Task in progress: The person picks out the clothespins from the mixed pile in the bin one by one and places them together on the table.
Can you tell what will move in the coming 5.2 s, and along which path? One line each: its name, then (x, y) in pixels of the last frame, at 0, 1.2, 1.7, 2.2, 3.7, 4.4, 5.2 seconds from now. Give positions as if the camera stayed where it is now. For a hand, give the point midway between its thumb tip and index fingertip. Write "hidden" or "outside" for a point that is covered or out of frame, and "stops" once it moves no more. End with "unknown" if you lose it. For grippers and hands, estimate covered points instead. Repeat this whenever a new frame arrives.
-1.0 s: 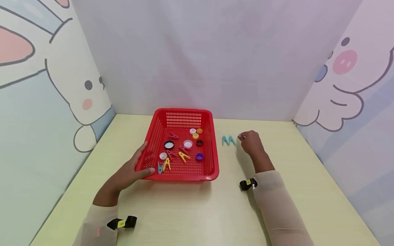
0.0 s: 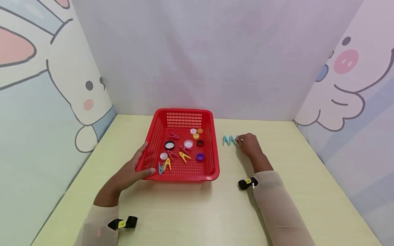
right hand: (237, 139) (241, 141) (241, 140) (241, 139) (225, 127) (194, 141) (165, 138)

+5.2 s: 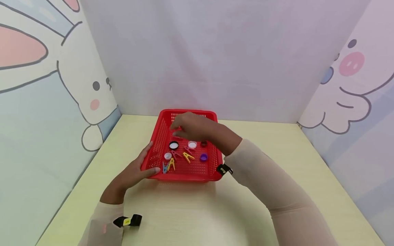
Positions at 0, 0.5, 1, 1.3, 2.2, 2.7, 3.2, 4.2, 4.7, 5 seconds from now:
light blue clothespin: (165, 168) (165, 168) (165, 168) (165, 168) (165, 168) (167, 169) (166, 168) (163, 153) (166, 154) (169, 149)
right hand: (170, 138) (163, 128) (158, 135) (159, 147) (166, 166) (168, 167) (167, 168) (160, 155) (164, 155) (168, 152)

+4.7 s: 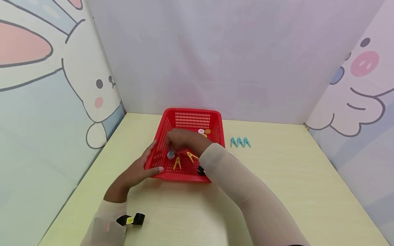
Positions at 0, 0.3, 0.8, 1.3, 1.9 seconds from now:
light blue clothespin: (171, 153) (174, 148) (169, 138) (175, 128) hidden
right hand: (169, 154) (173, 151) (171, 144) (172, 132) unknown

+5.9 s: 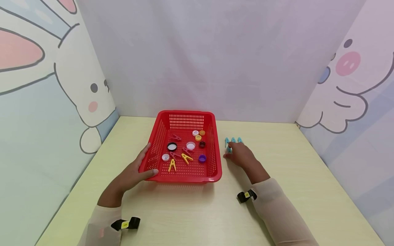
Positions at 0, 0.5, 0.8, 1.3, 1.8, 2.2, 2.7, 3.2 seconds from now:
right hand: (227, 154) (227, 154) (228, 154) (230, 154) (230, 147) (228, 144) (216, 146) unknown

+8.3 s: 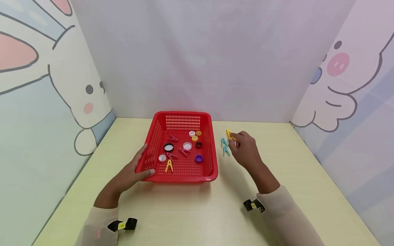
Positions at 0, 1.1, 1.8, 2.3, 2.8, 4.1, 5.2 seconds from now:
yellow clothespin: (230, 135) (234, 146) (232, 149) (232, 150) (232, 150) hidden (232, 150)
right hand: (231, 138) (233, 150) (232, 153) (232, 155) (232, 154) (219, 145) unknown

